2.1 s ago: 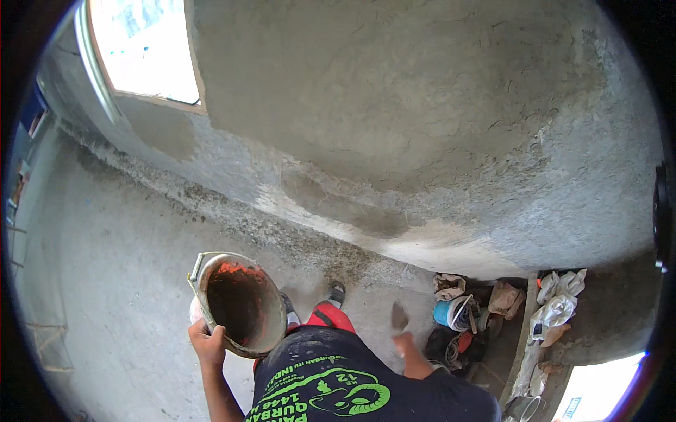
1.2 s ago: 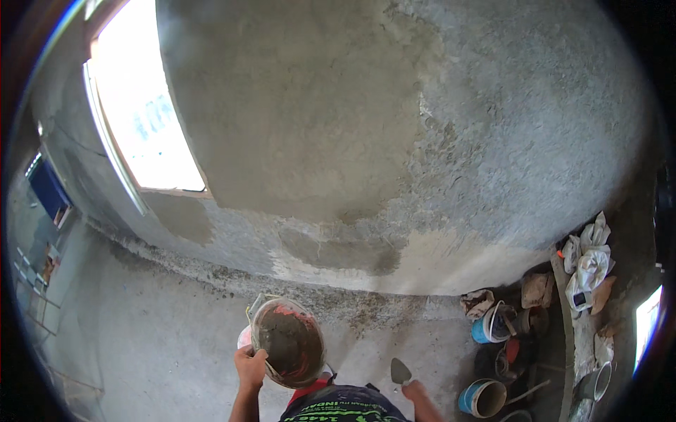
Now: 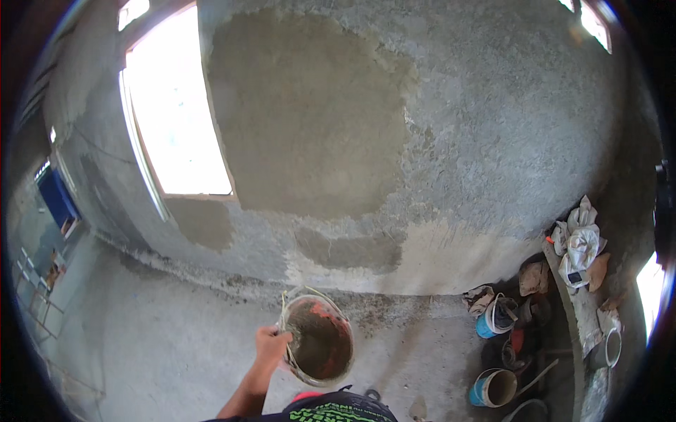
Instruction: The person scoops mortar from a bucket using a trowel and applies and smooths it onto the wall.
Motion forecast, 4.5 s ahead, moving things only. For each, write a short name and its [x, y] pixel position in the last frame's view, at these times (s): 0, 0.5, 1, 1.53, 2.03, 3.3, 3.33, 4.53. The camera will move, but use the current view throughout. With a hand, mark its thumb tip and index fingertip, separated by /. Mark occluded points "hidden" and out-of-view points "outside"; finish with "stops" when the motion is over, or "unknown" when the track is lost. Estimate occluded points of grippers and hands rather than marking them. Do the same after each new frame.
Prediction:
orange mortar bucket: [317, 341] [261, 349] [232, 334] [231, 327] [232, 329] [230, 335] [230, 333] [252, 324]
pointed steel trowel: [418, 409] [386, 376] [282, 356] [237, 349] [232, 325] [222, 335] [222, 344] [273, 358]
left hand: [289, 336]/[290, 337] [237, 342]/[234, 347] [204, 335]/[199, 338] [195, 329]/[191, 331] [189, 323]/[189, 323] [181, 327]/[178, 327] [181, 326]/[179, 326] [218, 313]/[211, 315]
right hand: [432, 405]/[435, 409] [385, 398]/[392, 399] [317, 370]/[321, 349] [273, 359]/[274, 352] [270, 356]/[263, 334] [257, 365]/[252, 344] [257, 369]/[252, 350] [306, 383]/[298, 372]

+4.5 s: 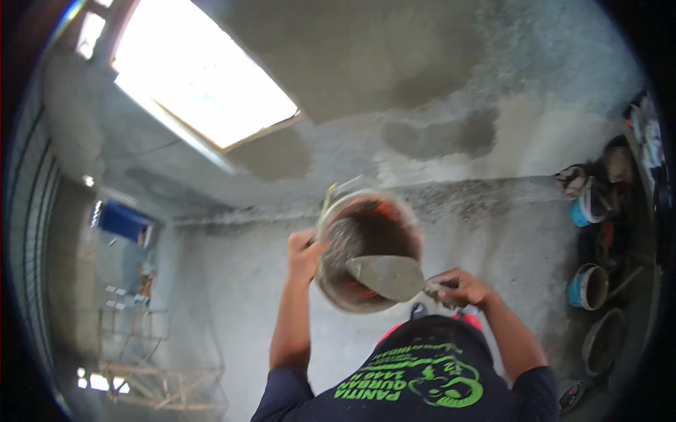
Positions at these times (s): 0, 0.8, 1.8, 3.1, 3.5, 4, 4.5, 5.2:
orange mortar bucket: [368, 246] [423, 230] [406, 191] [407, 199] [394, 208] [381, 214] [385, 213] [415, 186]
pointed steel trowel: [397, 279] [505, 200] [471, 117] [489, 129] [479, 117] [475, 112] [487, 96] [479, 127]
left hand: [325, 246]/[318, 252] [390, 236]/[389, 243] [386, 208]/[390, 212] [392, 220]/[396, 222] [378, 230]/[381, 231] [362, 233]/[366, 235] [368, 233]/[371, 233] [397, 205]/[400, 208]
right hand: [438, 299]/[426, 288] [514, 219]/[518, 206] [486, 128]/[487, 121] [507, 139]/[512, 134] [495, 127]/[497, 119] [490, 118]/[494, 111] [504, 109]/[507, 103] [496, 135]/[499, 129]

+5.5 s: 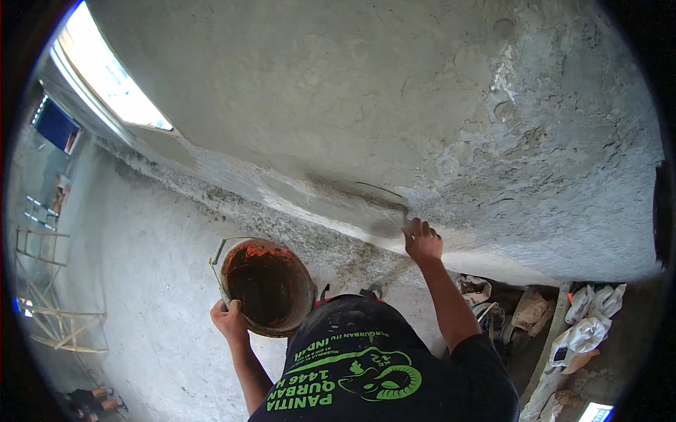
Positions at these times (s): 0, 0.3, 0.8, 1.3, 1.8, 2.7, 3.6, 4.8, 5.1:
orange mortar bucket: [267, 287] [268, 289] [256, 288] [224, 280] [214, 269] [227, 281] [261, 315] [252, 310] [256, 307]
pointed steel trowel: [393, 204] [410, 224] [405, 235] [306, 275] [229, 291] [352, 262] [396, 209] [418, 257] [381, 199]
left hand: [236, 303]/[237, 310] [238, 305]/[239, 312] [227, 305]/[228, 312] [202, 294]/[200, 302] [184, 292]/[182, 296] [200, 287]/[198, 294] [232, 332]/[234, 337] [225, 327]/[225, 334] [227, 322]/[226, 330]
right hand: [405, 234]/[415, 226] [415, 251]/[424, 244] [406, 264]/[416, 262] [338, 286]/[342, 271] [247, 294]/[255, 291] [369, 302]/[369, 290] [407, 237]/[412, 225] [427, 274]/[434, 272] [396, 229]/[402, 218]

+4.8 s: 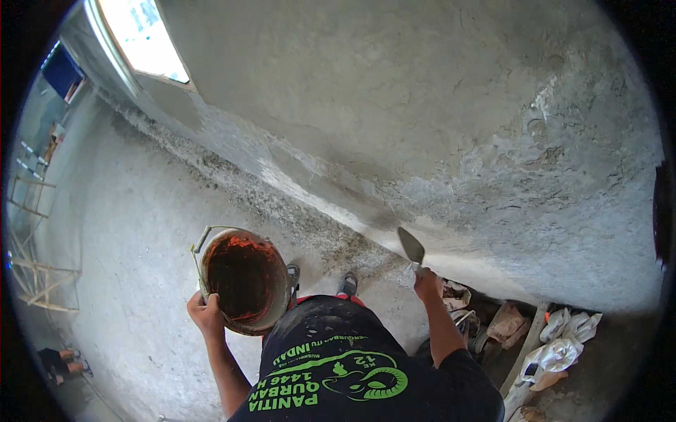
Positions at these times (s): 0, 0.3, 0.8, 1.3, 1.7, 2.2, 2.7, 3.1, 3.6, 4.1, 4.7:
orange mortar bucket: [245, 281] [250, 277] [237, 275] [235, 249] [241, 245] [230, 304] [213, 307] [173, 302] [134, 296] [140, 294] [161, 308]
pointed steel trowel: [413, 251] [389, 187] [403, 288] [368, 298] [348, 337] [338, 344] [300, 398] [262, 353] [145, 302] [151, 288] [166, 293]
left hand: [213, 295]/[213, 303] [216, 290]/[214, 299] [208, 288]/[209, 295] [207, 248]/[209, 250] [210, 240]/[212, 242] [197, 286]/[194, 292] [186, 291]/[185, 293] [150, 283]/[146, 282] [109, 272]/[106, 272] [112, 265]/[105, 265] [124, 280]/[118, 281]
right hand: [420, 269]/[426, 269] [399, 219]/[406, 210] [402, 298]/[408, 297] [366, 315]/[372, 317] [339, 352]/[350, 354] [325, 361]/[331, 366] [294, 401]/[293, 404] [257, 381]/[261, 379] [159, 331]/[165, 324] [163, 319]/[171, 313] [185, 328]/[189, 318]

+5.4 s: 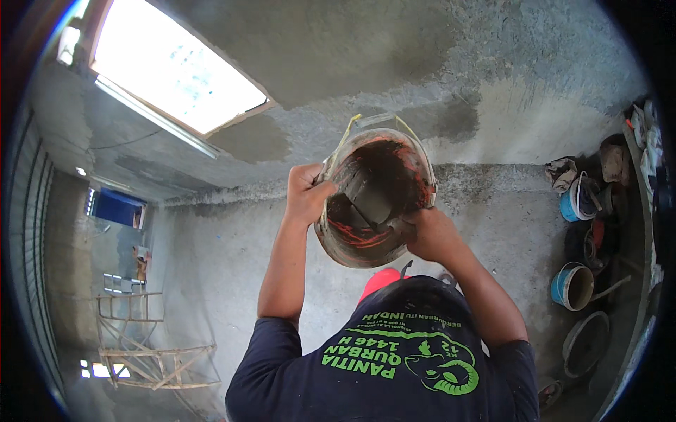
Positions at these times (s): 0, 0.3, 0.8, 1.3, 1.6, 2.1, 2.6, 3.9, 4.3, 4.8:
orange mortar bucket: [375, 198] [390, 192] [399, 141] [390, 140] [385, 142] [385, 163] [381, 171] [380, 185] [385, 185] [388, 178]
pointed steel trowel: [378, 214] [389, 207] [442, 162] [455, 133] [472, 113] [470, 92] [476, 94] [467, 91] [472, 113] [499, 168]
left hand: [333, 185]/[329, 189] [355, 178]/[350, 181] [365, 135]/[356, 139] [358, 135]/[353, 138] [356, 150]/[355, 153] [354, 176]/[356, 181] [352, 186]/[355, 190] [352, 202]/[352, 208] [357, 203]/[358, 207] [357, 191]/[356, 197]
right hand: [408, 232]/[410, 226] [412, 220]/[411, 216] [465, 198]/[460, 191] [468, 160]/[477, 145] [477, 139]/[482, 128] [480, 113]/[482, 106] [491, 114]/[491, 110] [484, 111]/[487, 109] [490, 126]/[496, 125] [501, 174]/[509, 183]

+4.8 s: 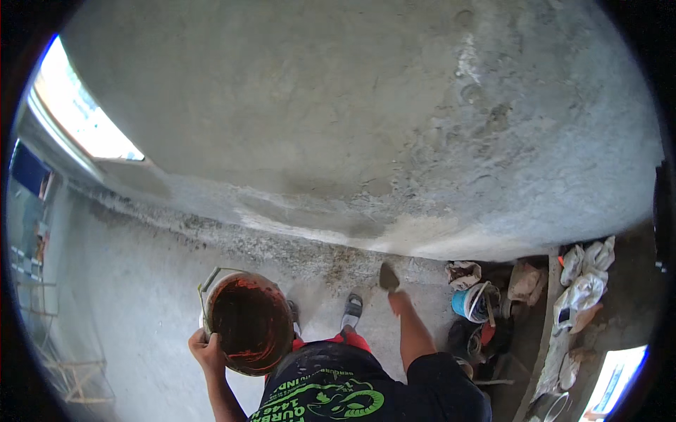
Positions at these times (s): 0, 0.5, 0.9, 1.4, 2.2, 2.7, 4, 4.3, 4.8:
orange mortar bucket: [248, 323] [238, 298] [261, 277] [267, 278] [258, 276] [261, 277] [253, 302] [252, 307] [248, 314]
pointed steel trowel: [390, 281] [363, 296] [294, 293] [274, 275] [275, 290] [292, 297] [383, 233] [378, 205] [382, 198]
left hand: [214, 335]/[213, 343] [207, 301]/[205, 309] [220, 286]/[214, 295] [222, 287]/[217, 294] [229, 288]/[228, 293] [258, 290]/[252, 294] [213, 311]/[215, 318] [214, 320]/[216, 326] [212, 330]/[216, 334]
right hand: [390, 289]/[396, 297] [374, 323]/[382, 315] [336, 309]/[334, 282] [304, 307]/[299, 287] [295, 305]/[291, 298] [304, 303]/[290, 297] [395, 268]/[401, 254] [393, 242]/[398, 227] [398, 236]/[401, 221]

